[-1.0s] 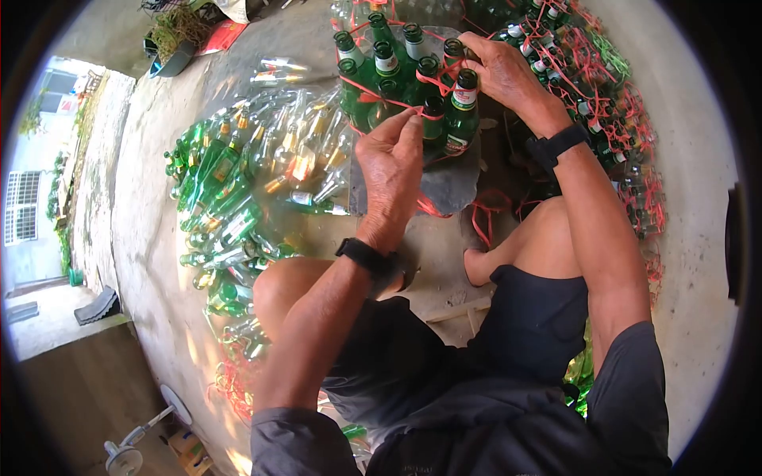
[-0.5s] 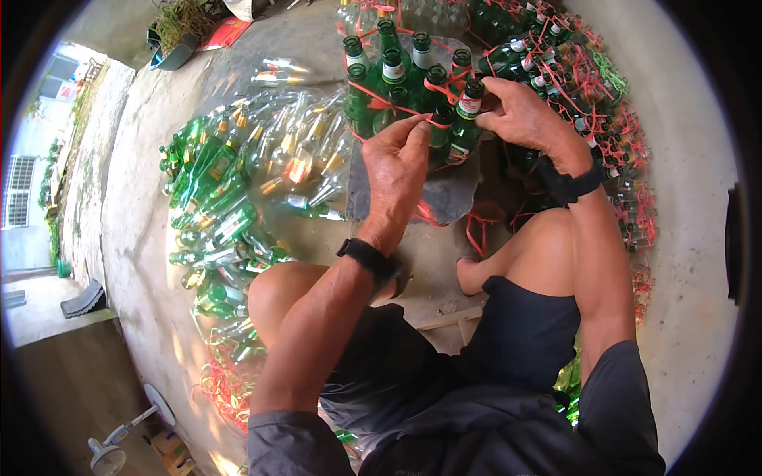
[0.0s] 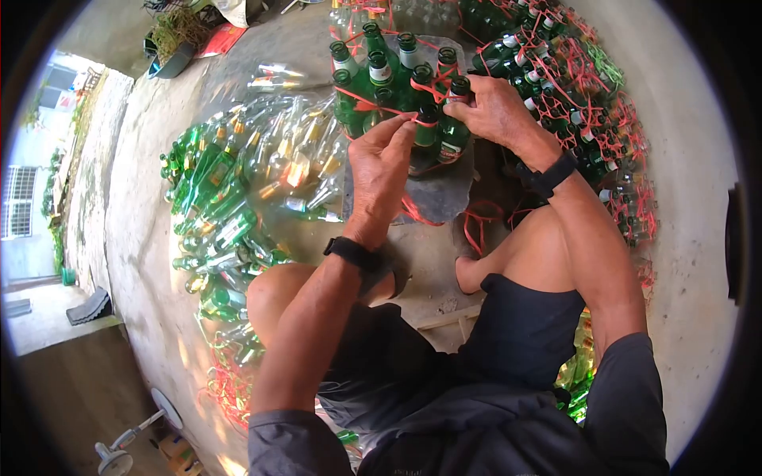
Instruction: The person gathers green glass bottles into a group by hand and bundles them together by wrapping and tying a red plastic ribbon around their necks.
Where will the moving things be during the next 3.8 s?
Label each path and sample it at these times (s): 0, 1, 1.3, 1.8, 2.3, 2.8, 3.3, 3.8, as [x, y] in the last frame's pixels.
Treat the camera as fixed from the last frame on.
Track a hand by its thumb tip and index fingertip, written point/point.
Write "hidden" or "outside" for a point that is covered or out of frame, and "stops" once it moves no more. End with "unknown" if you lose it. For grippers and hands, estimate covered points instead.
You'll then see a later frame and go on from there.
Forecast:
bundle of green glass bottles: [401, 98] [402, 103] [401, 103] [394, 106] stops
red plastic ribbon: [411, 117] [432, 119] [431, 119] [426, 119] [419, 119] [418, 118] [422, 117] [429, 113]
left hand: [410, 125]/[416, 121] [449, 125]/[450, 117] [450, 125]/[448, 119] [439, 127]/[435, 134] [435, 126]/[433, 137] [433, 127]/[436, 143] [434, 122]/[441, 140] [437, 117]/[445, 139]
right hand: [450, 107]/[462, 100] [466, 85]/[467, 77] [479, 84]/[479, 72] [451, 100]/[445, 101] [460, 111]/[448, 120] [451, 107]/[456, 104] [461, 90]/[456, 85] [455, 65]/[459, 56]

